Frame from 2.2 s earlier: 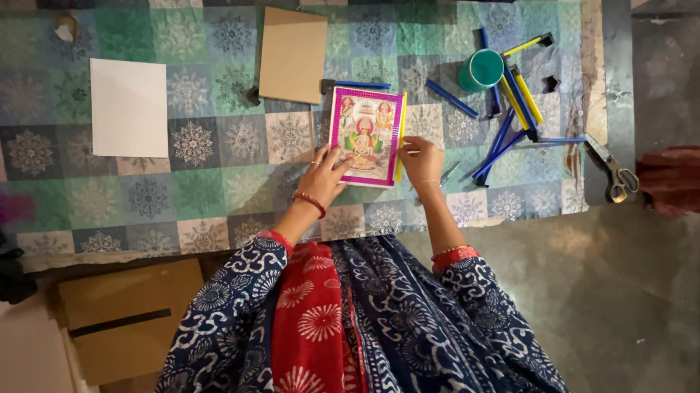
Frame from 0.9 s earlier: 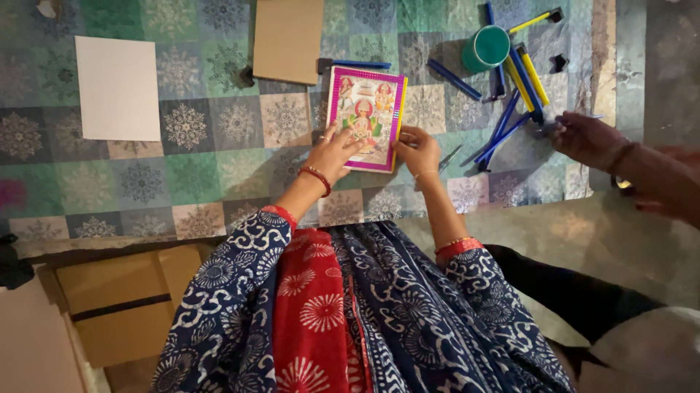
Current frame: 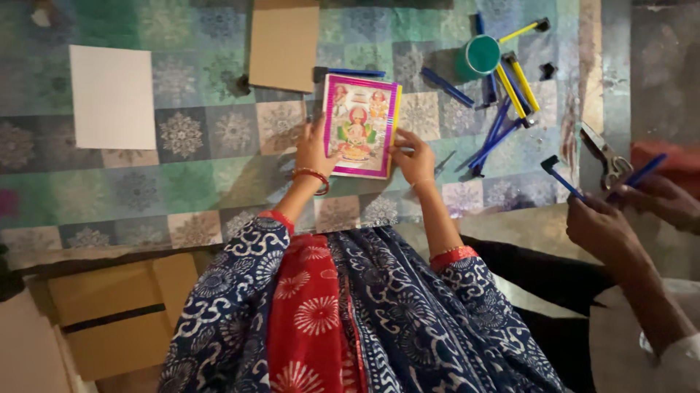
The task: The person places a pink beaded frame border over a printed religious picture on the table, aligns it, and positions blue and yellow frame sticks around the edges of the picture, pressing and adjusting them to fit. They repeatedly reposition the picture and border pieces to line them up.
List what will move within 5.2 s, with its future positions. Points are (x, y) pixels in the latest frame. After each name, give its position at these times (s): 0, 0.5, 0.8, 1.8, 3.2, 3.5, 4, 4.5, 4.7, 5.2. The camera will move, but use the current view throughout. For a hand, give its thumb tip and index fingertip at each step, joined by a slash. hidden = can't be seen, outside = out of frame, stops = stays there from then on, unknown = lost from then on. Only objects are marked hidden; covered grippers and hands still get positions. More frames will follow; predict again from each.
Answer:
long blue frame stick: (565, 183) (565, 183) (534, 164) (381, 196) (366, 170) (366, 170) (365, 171) (367, 171) (367, 171) (343, 171)
short blue frame stick with black corner: (639, 176) (639, 176) (639, 176) (427, 137) (416, 134) (415, 135) (409, 141) (423, 138) (424, 140) (409, 161)
left hand: (341, 153)/(322, 111) (339, 153)/(322, 107) (341, 151)/(326, 101) (337, 182)/(338, 171) (326, 163)/(319, 156) (324, 162)/(320, 155) (325, 165)/(318, 152) (324, 164)/(319, 153) (324, 164)/(319, 154) (305, 146)/(303, 137)
right hand: (390, 148)/(396, 128) (542, 184)/(532, 178) (541, 164)/(524, 169) (434, 172)/(428, 167) (416, 173)/(421, 162) (417, 175)/(420, 163) (412, 173)/(419, 163) (416, 170)/(424, 161) (417, 170)/(426, 160) (395, 191)/(419, 171)

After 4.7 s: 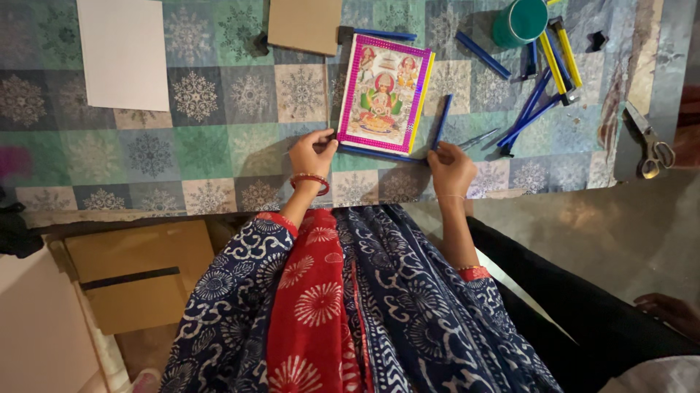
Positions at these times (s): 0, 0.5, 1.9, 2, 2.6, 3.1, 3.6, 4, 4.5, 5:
religious picture with pink border: (384, 94) (384, 94) (384, 104) (385, 105) (382, 107) (383, 109) (381, 110) (383, 115) (382, 115) (384, 106)
yellow frame stick: (423, 102) (423, 102) (424, 101) (425, 101) (420, 111) (420, 120) (420, 120) (420, 120) (420, 117) (421, 111)
long blue frame stick: (378, 154) (355, 154) (341, 96) (343, 97) (340, 105) (339, 112) (338, 112) (342, 112) (343, 112) (345, 100)
short blue frame stick with black corner: (442, 123) (425, 146) (366, 155) stops
short blue frame stick with black corner: (384, 34) (384, 34) (384, 34) (384, 34) (384, 34) (373, 30) (371, 28) (386, 28) stops
left hand: (335, 142)/(330, 131) (316, 122)/(314, 112) (347, 92)/(339, 71) (346, 90)/(339, 65) (346, 71)/(343, 38) (343, 68)/(344, 45) (346, 66)/(345, 42) (347, 83)/(343, 58) (350, 89)/(348, 70) (352, 83)/(349, 59)
right hand: (431, 152)/(442, 142) (407, 173)/(434, 153) (409, 142)/(426, 124) (406, 140)/(423, 117) (420, 84)/(435, 57) (381, 61)/(375, 48) (374, 64)/(367, 52) (424, 108)/(438, 92) (416, 117)/(428, 99) (415, 110)/(428, 92)

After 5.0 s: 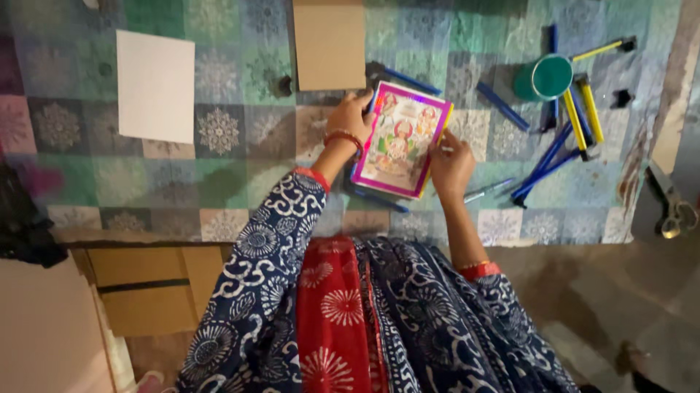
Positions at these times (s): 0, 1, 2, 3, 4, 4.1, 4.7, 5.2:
religious picture with pink border: (401, 140) (401, 129) (400, 130) (402, 124) stops
yellow frame stick: (437, 150) (440, 145) (511, 132) stops
long blue frame stick: (363, 131) (361, 121) (360, 120) (363, 114) stops
short blue frame stick with black corner: (380, 201) (380, 201) (380, 201) (380, 201) (380, 201) (380, 201) (375, 190) (380, 182)
left hand: (372, 115)/(371, 91) (359, 160)/(355, 126) (352, 155)/(354, 132) (358, 145)/(356, 125) (363, 104)/(372, 77) (362, 104)/(369, 77) (350, 181)/(345, 151) (353, 177)/(349, 147)
right hand: (432, 145)/(447, 129) (435, 163)/(448, 146) (426, 171)/(432, 156) (415, 157)/(428, 143) (415, 153)/(438, 127) stops

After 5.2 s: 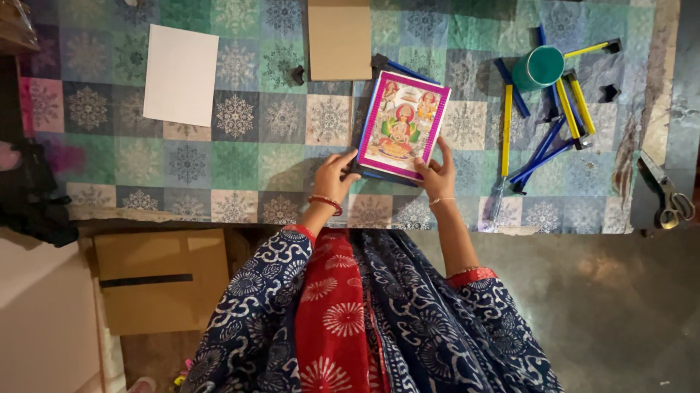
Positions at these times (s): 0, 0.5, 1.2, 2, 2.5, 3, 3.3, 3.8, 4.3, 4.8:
left hand: (359, 179)/(356, 150) (359, 152)/(354, 149) (359, 151)/(355, 149) (357, 149)/(359, 151) (361, 154)/(362, 153) (363, 156)/(364, 158) (364, 155)/(366, 158) (366, 158)/(366, 161) (367, 160)/(365, 161) (367, 149)/(362, 149)

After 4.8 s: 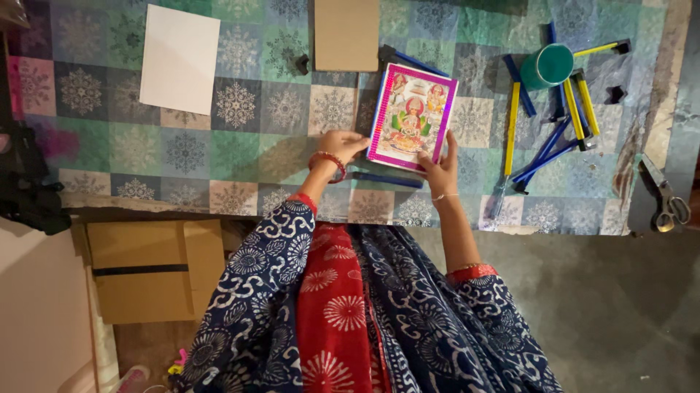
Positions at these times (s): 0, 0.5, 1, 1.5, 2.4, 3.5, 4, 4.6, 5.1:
religious picture with pink border: (411, 118) (408, 124) (407, 134) (410, 127) (412, 128) (425, 125) (418, 118) stops
long blue frame stick: (377, 108) (373, 116) (370, 130) (372, 125) (375, 119) (393, 105) (387, 101) stops
short blue frame stick with black corner: (389, 179) (389, 179) (389, 179) (389, 179) (389, 179) (389, 179) (389, 179) (389, 179) (377, 170)
left hand: (368, 143)/(363, 143) (381, 115)/(373, 89) (392, 81)/(385, 61) (391, 74)/(391, 55) (396, 85)/(383, 55) (386, 129)/(390, 101) (386, 119)/(387, 94) (386, 135)/(384, 102) (385, 137)/(382, 99)
right hand: (420, 153)/(449, 130) (420, 156)/(447, 130) (419, 165)/(445, 135) (433, 112)/(451, 89) (434, 113)/(463, 90) (433, 146)/(470, 125) (429, 130)/(462, 106) (424, 161)/(435, 151) (383, 178)/(385, 171)

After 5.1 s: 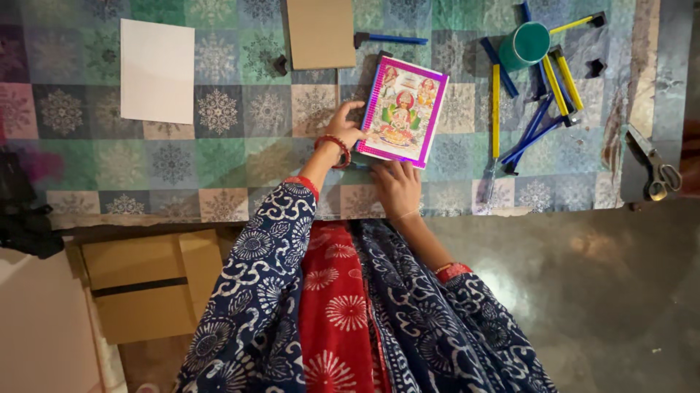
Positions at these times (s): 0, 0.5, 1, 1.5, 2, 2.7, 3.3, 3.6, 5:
long blue frame stick: (369, 100) (369, 100) (369, 103) (373, 111) (360, 106) (361, 119) (363, 123) stops
short blue frame stick with black corner: (366, 167) (374, 163) (376, 164) (400, 184) (420, 168) (442, 161) (424, 159) (432, 160) (425, 154)
left hand: (372, 135)/(366, 97) (375, 134)/(370, 90) (374, 137)/(369, 91) (380, 146)/(369, 105) (378, 137)/(355, 108) (389, 139)/(376, 125) (395, 146)/(380, 133) stops
right hand: (374, 175)/(375, 168) (381, 169)/(381, 164) (382, 168)/(389, 167) (389, 182)/(400, 175) (401, 183)/(398, 175) (420, 172)/(423, 169) (406, 170)/(410, 169) (411, 173)/(407, 172) (412, 168)/(412, 166)

